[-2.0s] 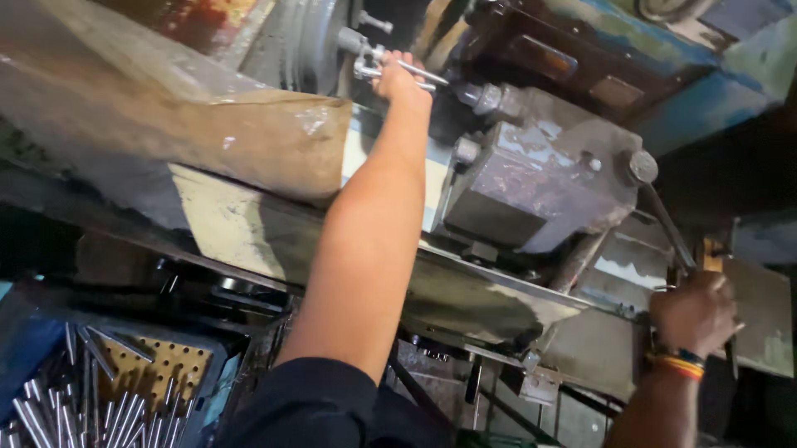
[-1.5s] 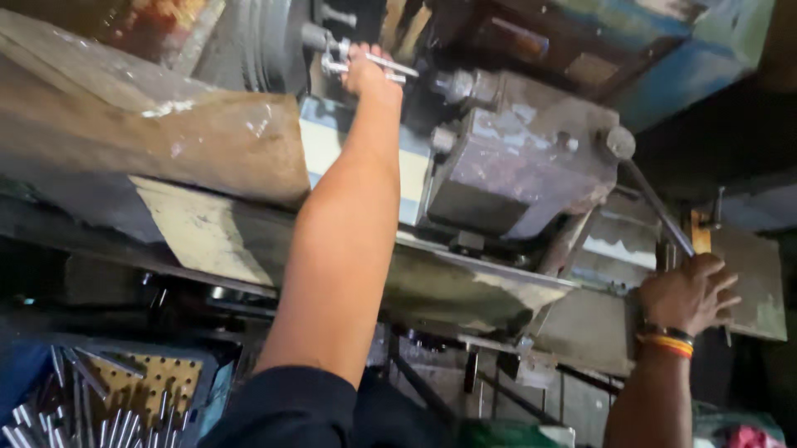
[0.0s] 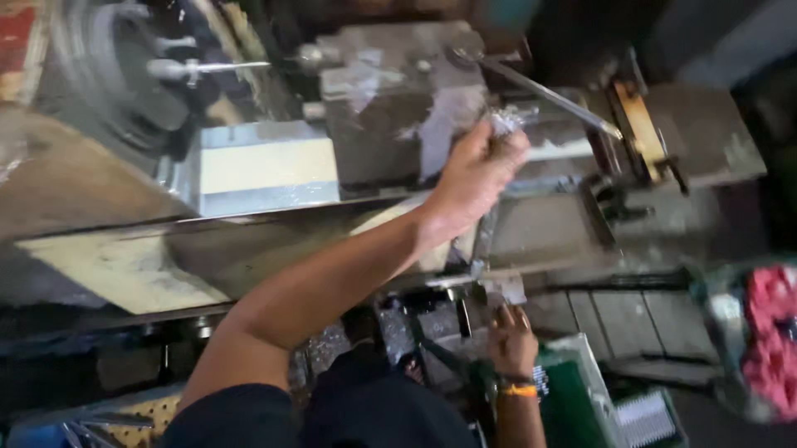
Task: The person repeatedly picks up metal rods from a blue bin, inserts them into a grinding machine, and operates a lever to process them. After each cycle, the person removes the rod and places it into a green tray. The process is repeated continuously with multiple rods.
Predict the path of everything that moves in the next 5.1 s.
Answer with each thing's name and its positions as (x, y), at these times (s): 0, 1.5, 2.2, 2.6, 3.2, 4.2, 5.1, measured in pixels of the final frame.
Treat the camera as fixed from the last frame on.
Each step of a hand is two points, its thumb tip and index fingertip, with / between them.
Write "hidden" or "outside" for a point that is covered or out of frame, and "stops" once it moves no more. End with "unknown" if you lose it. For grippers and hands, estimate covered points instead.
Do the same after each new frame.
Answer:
shiny steel rod: (501, 139) (569, 442) (537, 403) (576, 397) hidden hidden hidden
small metal drive clamp: (506, 121) hidden hidden (575, 395) hidden (311, 350) outside
flat slotted metal gauge: hidden (602, 416) outside outside outside hidden hidden
left hand: (513, 144)/(513, 145) (592, 374)/(571, 398) (550, 346)/(537, 365) (602, 402)/(582, 401) (608, 372)/(584, 384) (297, 326)/(307, 345) outside
right hand: (499, 321)/(506, 304) (580, 417)/(585, 410) outside outside/(615, 444) (608, 403)/(595, 426) (518, 348)/(521, 336) outside

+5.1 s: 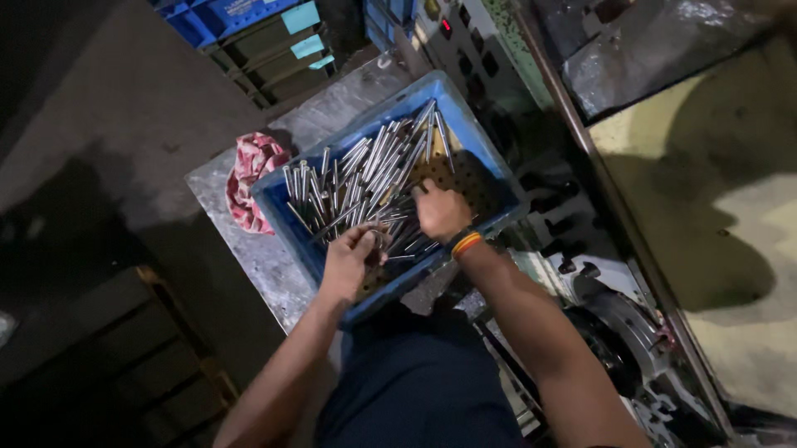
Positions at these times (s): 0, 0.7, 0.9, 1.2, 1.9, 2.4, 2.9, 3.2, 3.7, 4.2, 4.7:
shiny steel rod: hidden (520, 236) (637, 319) (703, 403) hidden hidden outside outside outside outside outside
small metal drive clamp: (375, 240) (464, 225) (584, 287) (716, 378) outside outside outside outside outside hidden hidden
left hand: (371, 233)/(381, 227) (443, 222)/(454, 213) (540, 266)/(552, 265) (639, 314)/(631, 342) outside outside outside outside outside outside outside
right hand: (422, 204)/(420, 196) (483, 238)/(489, 231) (568, 288)/(571, 288) (581, 369)/(579, 367) outside outside outside outside outside outside outside

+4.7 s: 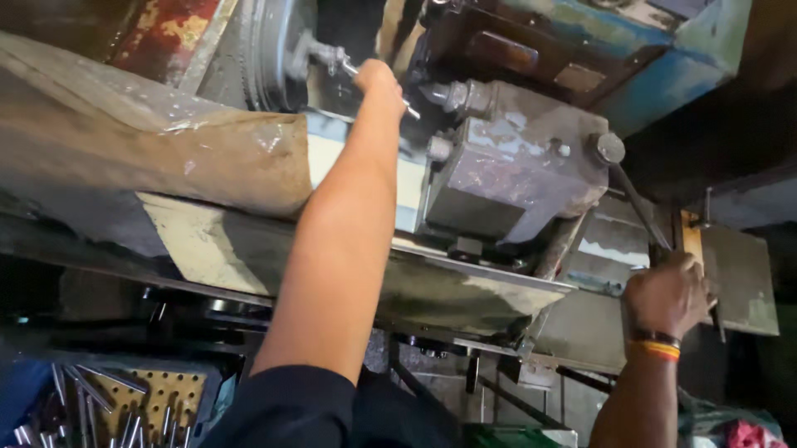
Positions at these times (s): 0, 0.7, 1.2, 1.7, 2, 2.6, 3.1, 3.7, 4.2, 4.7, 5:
long steel lever handle: (643, 212) (641, 205) (658, 224) stops
shiny steel rod: (368, 71) (372, 81) (334, 99) (487, 213) (660, 342) outside outside outside outside outside outside
shiny steel rod: (389, 91) (383, 69) (370, 70) (370, 70) (370, 70) hidden hidden hidden hidden hidden hidden
small metal drive clamp: (339, 59) (326, 73) (315, 94) (518, 221) outside outside hidden hidden hidden hidden hidden
left hand: (371, 58)/(382, 64) (352, 53)/(356, 53) (334, 72)/(345, 74) (422, 51)/(426, 64) (683, 360)/(666, 342) outside outside outside outside outside outside
right hand: (660, 268)/(687, 260) (663, 265)/(692, 259) (617, 362)/(641, 345) (509, 408)/(517, 394) outside/(540, 441) outside outside outside outside outside outside

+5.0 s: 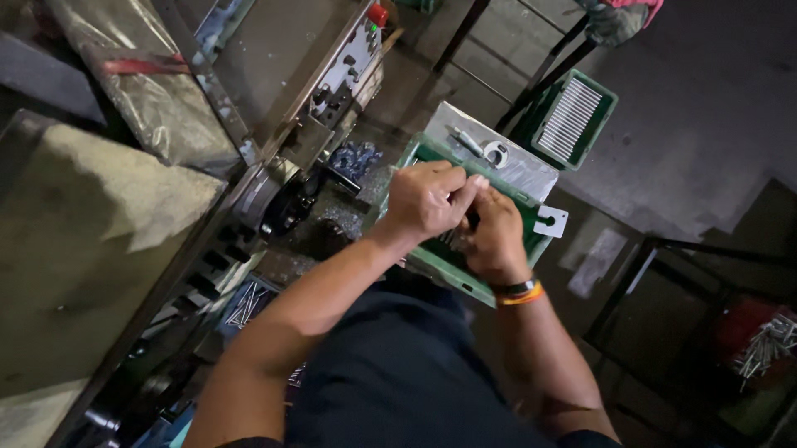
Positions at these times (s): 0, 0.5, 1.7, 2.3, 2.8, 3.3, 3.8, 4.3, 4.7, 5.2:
shiny steel rod: (455, 203) (462, 175) hidden hidden hidden hidden hidden hidden hidden hidden
shiny steel rod: hidden hidden hidden hidden outside (194, 373) (78, 383) outside outside outside
small metal drive clamp: hidden (445, 158) (182, 415) outside outside (156, 393) (239, 298) (210, 279) outside outside
left hand: (480, 180)/(450, 196) (440, 127)/(443, 152) (154, 408)/(190, 392) outside outside (136, 368)/(178, 384) (242, 292)/(263, 295) (212, 263)/(230, 265) outside unknown
right hand: (481, 186)/(464, 205) (468, 181)/(469, 181) (297, 222)/(292, 208) outside outside (210, 377)/(214, 367) (279, 236)/(294, 251) (279, 154)/(303, 176) (207, 218)/(229, 201) outside

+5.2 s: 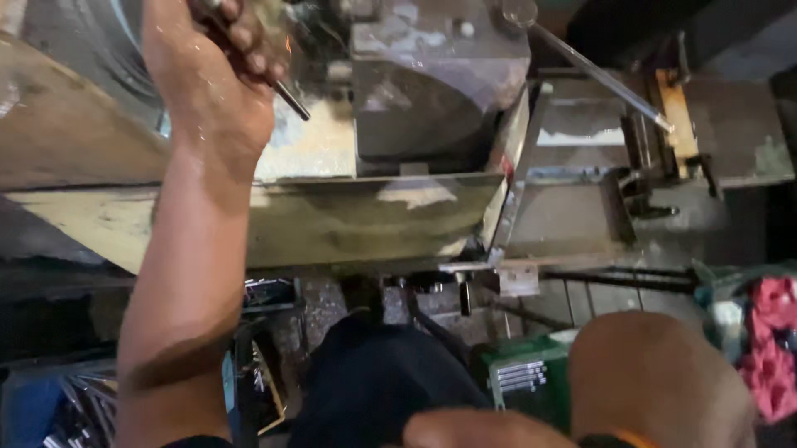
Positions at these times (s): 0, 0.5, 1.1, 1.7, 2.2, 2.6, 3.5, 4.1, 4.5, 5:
long steel lever handle: (600, 77) (600, 77) (582, 90) (592, 94) (595, 99) (597, 93) (603, 117) (603, 117) hidden hidden
shiny steel rod: hidden hidden (288, 29) (296, 37) (301, 42) (290, 39) (246, 81) (601, 217) (567, 429) outside
shiny steel rod: (276, 85) (297, 33) (308, 51) (288, 29) (277, 14) (275, 10) (267, 15) (267, 15) hidden hidden
small metal drive clamp: hidden hidden (251, 29) (256, 42) (259, 54) (248, 49) (225, 83) (640, 162) (577, 405) hidden
small metal drive clamp: (218, 7) hidden hidden (253, 17) (247, 13) (239, 10) (238, 13) (238, 13) hidden hidden
left hand: outside/(237, 19) outside (288, 24)/(297, 25) (274, 19)/(276, 20) (268, 24)/(272, 19) (258, 20)/(267, 14) (262, 58)/(261, 65) (638, 171)/(631, 196) (598, 420)/(584, 419) (593, 421)/(572, 438)
right hand: outside (383, 399)/(324, 390) (604, 143)/(617, 118) (613, 149)/(638, 134) (614, 146)/(636, 134) (609, 153)/(640, 132) (492, 337)/(495, 321) (528, 339)/(523, 318) outside outside

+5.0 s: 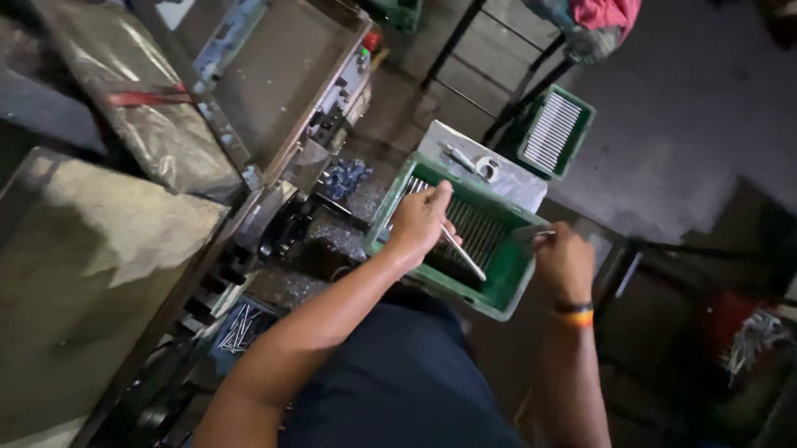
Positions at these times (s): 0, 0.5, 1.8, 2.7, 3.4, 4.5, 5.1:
shiny steel rod: (461, 253) (460, 256) (477, 231) hidden (420, 212) hidden hidden
small metal drive clamp: hidden hidden hidden hidden (408, 192) outside outside
flat slotted metal gauge: (533, 235) (474, 221) (519, 233) (539, 231) (539, 231) hidden hidden
left hand: (447, 187)/(445, 216) (450, 178)/(445, 215) (456, 182)/(445, 214) (481, 208)/(458, 224) (383, 156)/(403, 181) outside outside
right hand: (536, 239)/(538, 235) (468, 233)/(467, 223) (538, 232)/(538, 224) (485, 217)/(469, 226) (435, 217)/(429, 207) (228, 322)/(224, 315) outside

